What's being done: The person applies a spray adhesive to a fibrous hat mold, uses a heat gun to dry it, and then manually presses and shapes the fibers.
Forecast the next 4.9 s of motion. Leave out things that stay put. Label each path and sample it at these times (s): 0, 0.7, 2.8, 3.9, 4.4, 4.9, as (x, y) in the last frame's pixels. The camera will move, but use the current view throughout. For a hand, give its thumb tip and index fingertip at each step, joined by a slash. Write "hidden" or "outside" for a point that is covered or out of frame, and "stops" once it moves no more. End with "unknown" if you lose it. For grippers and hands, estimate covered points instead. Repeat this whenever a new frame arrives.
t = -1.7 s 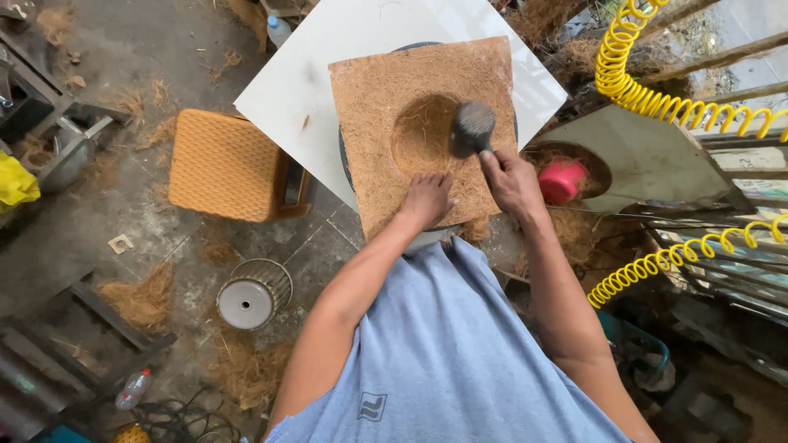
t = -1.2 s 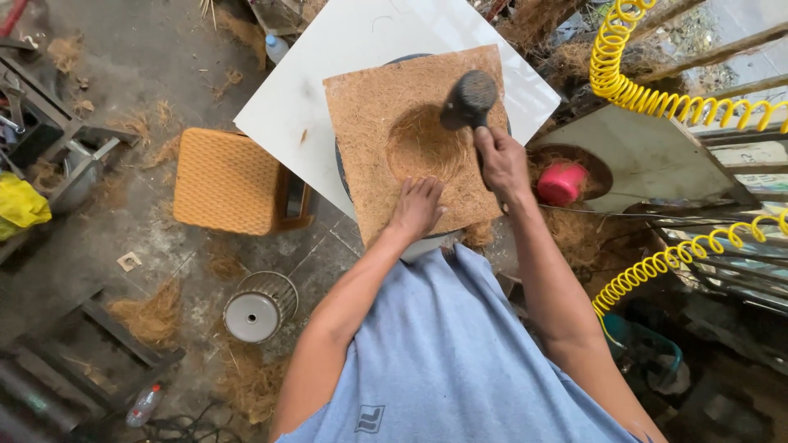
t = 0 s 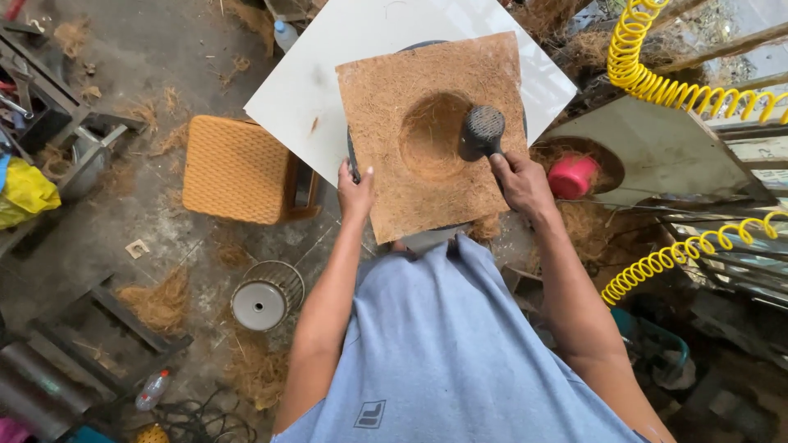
square brown fiber hat mold on a dark round base: (436, 135) (438, 135) (437, 129) (437, 129) (441, 135) (389, 145)
black rubber mallet: (483, 135) (453, 141) outside hidden hidden hidden
left hand: (369, 169)/(343, 158) (366, 168)/(351, 161) outside (636, 229)/(634, 212) (371, 167)/(344, 165) (320, 202)/(306, 194)
right hand: (492, 157)/(497, 176) (467, 158)/(471, 179) outside unknown

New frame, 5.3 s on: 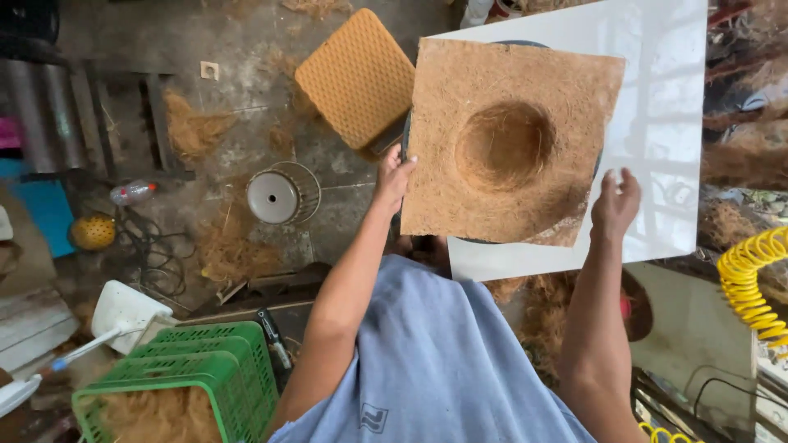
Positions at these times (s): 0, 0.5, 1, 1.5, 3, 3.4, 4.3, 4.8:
square brown fiber hat mold on a dark round base: (506, 144) (501, 125) (504, 149) (499, 155) (502, 143) (507, 135) (526, 115) (512, 128)
left hand: (413, 154)/(403, 137) (448, 136)/(446, 123) (494, 135)/(492, 141) (496, 140)/(493, 144) (497, 137)/(496, 144) (510, 127)/(508, 132) (533, 91)/(538, 108) (501, 123)/(504, 135)
right hand: (613, 168)/(615, 167) (501, 138)/(495, 134) (525, 148)/(517, 148) (512, 159)/(504, 159) (505, 138)/(510, 139) (520, 136)/(520, 123) (525, 124)/(531, 106) (525, 120)/(526, 103)

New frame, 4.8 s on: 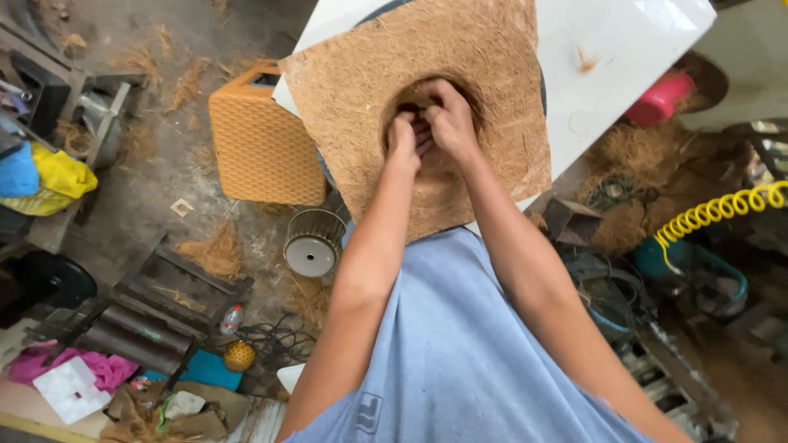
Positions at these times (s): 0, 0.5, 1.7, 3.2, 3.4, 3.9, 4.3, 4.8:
square brown fiber hat mold on a dark round base: (427, 117) (436, 115) (436, 125) (439, 121) (440, 116) stops
left hand: (416, 111)/(429, 112) (418, 109)/(434, 110) (350, 146)/(335, 143) (353, 147)/(338, 143) (354, 144)/(336, 138) (349, 155)/(304, 147) (427, 91)/(430, 86) (433, 93)/(433, 99)
right hand: (431, 112)/(418, 95) (466, 121)/(465, 109) (376, 166)/(397, 149) (420, 119)/(413, 114) (383, 145)/(391, 135) (430, 128)/(441, 111) (466, 96)/(469, 87) (457, 102)/(465, 107)

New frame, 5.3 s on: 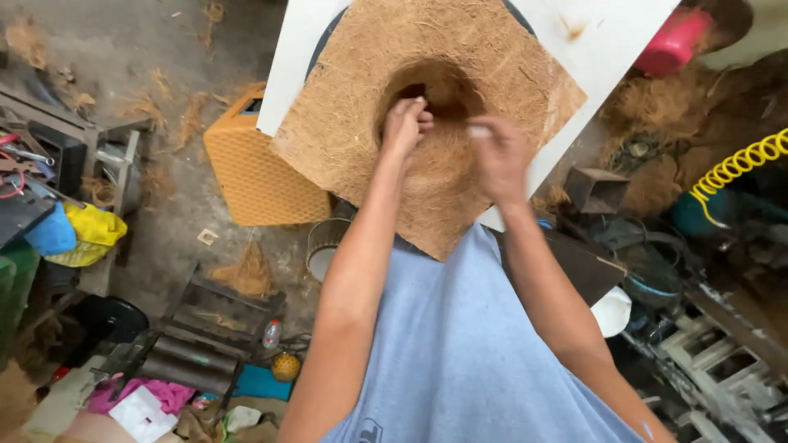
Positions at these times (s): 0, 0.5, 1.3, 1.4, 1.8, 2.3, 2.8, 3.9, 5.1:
square brown fiber hat mold on a dark round base: (428, 113) (431, 110) (432, 96) (429, 94) (429, 93) (419, 91) (433, 94) (429, 115) (429, 115)
left hand: (424, 100)/(426, 102) (420, 93)/(427, 100) (421, 85)/(423, 73) (424, 82)/(426, 77) (422, 91)/(432, 89) (393, 168)/(380, 131) (421, 138)/(420, 111) (345, 207)/(337, 190) (319, 321)/(322, 313)
right hand: (476, 130)/(473, 120) (533, 126)/(506, 114) (467, 122)/(461, 103) (452, 131)/(447, 109) (436, 103)/(438, 89) (417, 148)/(432, 130) (430, 161)/(453, 131) (454, 160)/(442, 136) (301, 358)/(297, 344)

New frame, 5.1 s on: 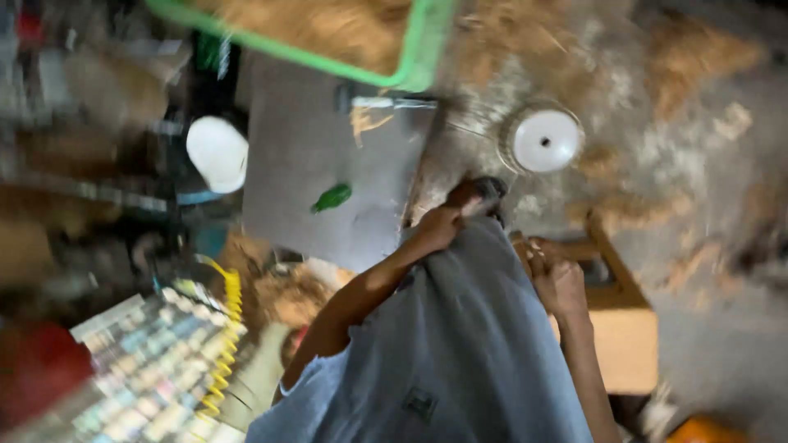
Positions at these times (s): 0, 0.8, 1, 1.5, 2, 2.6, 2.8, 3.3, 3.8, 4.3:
green glass bottle: (331, 197) (357, 161) (402, 192) (480, 224) (645, 416) (499, 259) (498, 261) (491, 291) (493, 305) (499, 303)
orange woven plastic stool: (618, 338) (618, 338) (618, 338) (618, 338) (618, 338) (712, 170) (706, 161) (639, 191) (536, 199) (486, 189)
left hand: (463, 222)/(462, 221) (352, 170)/(344, 162) (391, 202)/(389, 197) (457, 228)/(454, 210) (585, 259)/(587, 235) (583, 213)/(626, 195) (586, 214)/(628, 198) (555, 237)/(583, 228) (485, 243)/(500, 235) (455, 234)/(466, 228)
right hand: (527, 250)/(530, 241) (417, 197)/(417, 181) (416, 221)/(418, 193) (456, 242)/(462, 229) (707, 421)/(711, 417) (542, 243)/(543, 240) (534, 244)/(536, 242) (546, 267)/(545, 265) (541, 299)/(537, 294) (544, 293)/(542, 287)

